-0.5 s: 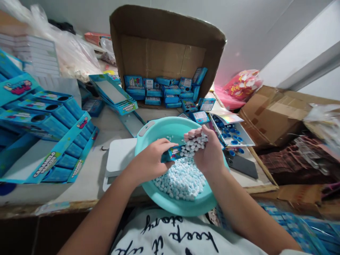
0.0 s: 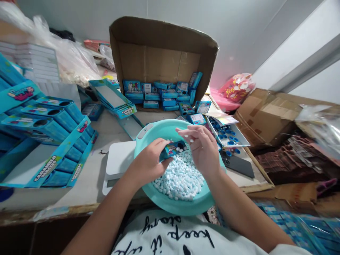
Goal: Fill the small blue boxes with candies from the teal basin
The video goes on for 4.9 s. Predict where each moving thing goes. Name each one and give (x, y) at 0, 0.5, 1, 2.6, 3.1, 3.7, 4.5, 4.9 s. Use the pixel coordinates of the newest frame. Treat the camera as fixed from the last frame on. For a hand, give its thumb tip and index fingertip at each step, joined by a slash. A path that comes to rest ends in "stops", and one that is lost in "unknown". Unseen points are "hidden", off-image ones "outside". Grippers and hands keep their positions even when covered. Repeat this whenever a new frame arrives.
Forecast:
small blue candy box: (172, 150) (163, 141) (159, 137) (162, 140) (171, 155) (170, 155) (176, 153) (178, 150)
handful of pale candies: hidden hidden hidden (184, 151) (195, 140) (190, 142) (186, 147) hidden
left hand: (171, 157)/(175, 143) (163, 146)/(161, 134) (162, 142)/(157, 130) (161, 144)/(159, 129) (166, 159)/(176, 147) (165, 162)/(179, 149) (171, 159)/(177, 136) (174, 157)/(180, 143)
right hand: (200, 127)/(190, 128) (180, 180)/(183, 167) (162, 159)/(162, 153) (182, 136)/(177, 138) (201, 125)/(196, 128) (195, 131)/(191, 134) (198, 133)/(189, 140) (206, 133)/(196, 137)

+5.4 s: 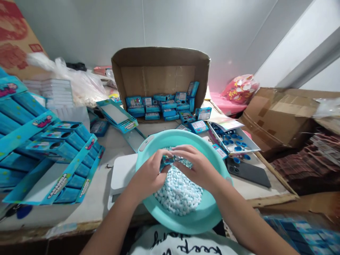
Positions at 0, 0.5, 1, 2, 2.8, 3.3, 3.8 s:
small blue candy box: (169, 161) (169, 160) (170, 159) (120, 164) stops
left hand: (168, 166)/(172, 154) (169, 167)/(171, 148) (168, 168)/(173, 152) (102, 171)/(100, 148) (111, 173)/(111, 163) (109, 175)/(110, 165) (109, 175)/(110, 165)
right hand: (175, 163)/(170, 156) (181, 164)/(175, 157) (184, 160)/(179, 161) (179, 189)/(172, 179) (178, 186)/(179, 188) (130, 160)/(131, 161) (118, 159)/(112, 154)

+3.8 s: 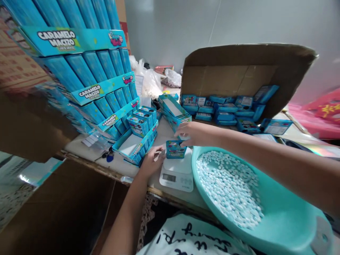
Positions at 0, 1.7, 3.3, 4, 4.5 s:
small blue candy box: (176, 149) (176, 149) (175, 150) (222, 148) (182, 147)
left hand: (165, 155)/(164, 147) (166, 156)/(164, 148) (172, 157)/(164, 142) (202, 156)/(225, 147) (183, 152)/(175, 143)
right hand: (182, 143)/(177, 138) (183, 143)/(179, 144) (218, 186)/(210, 183) (242, 152)/(233, 151) (224, 169)/(214, 158)

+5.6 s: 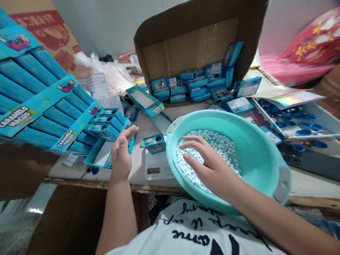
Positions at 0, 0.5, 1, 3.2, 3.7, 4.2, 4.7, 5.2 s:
small blue candy box: (155, 144) (155, 144) (155, 144) (147, 147) (69, 148) (95, 140) (93, 142) (93, 142)
left hand: (122, 136)/(135, 128) (202, 172)/(203, 175) unknown
right hand: (184, 154)/(178, 152) (205, 145)/(198, 143) (205, 150)/(199, 149) unknown

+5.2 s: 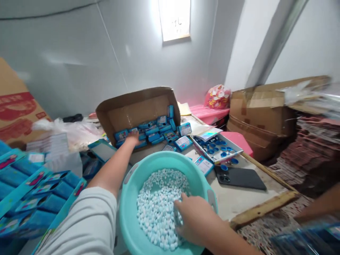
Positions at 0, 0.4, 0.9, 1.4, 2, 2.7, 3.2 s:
small blue candy box: (133, 135) (133, 132) (127, 160) outside (126, 192) (126, 205) (126, 218)
right hand: (181, 230)/(178, 211) (180, 213)/(174, 210) (178, 211)/(166, 208) (130, 204)/(127, 190) (164, 176)/(154, 178) (156, 191)/(156, 188) (158, 190)/(161, 185)

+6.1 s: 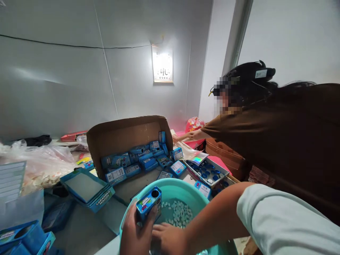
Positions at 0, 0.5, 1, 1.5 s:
small blue candy box: (149, 205) (149, 206) (153, 212) (164, 224)
handful of pale candies: hidden hidden outside (173, 202)
left hand: (154, 206)/(147, 202) (157, 208)/(147, 202) (158, 214)/(150, 204) (172, 230)/(169, 217)

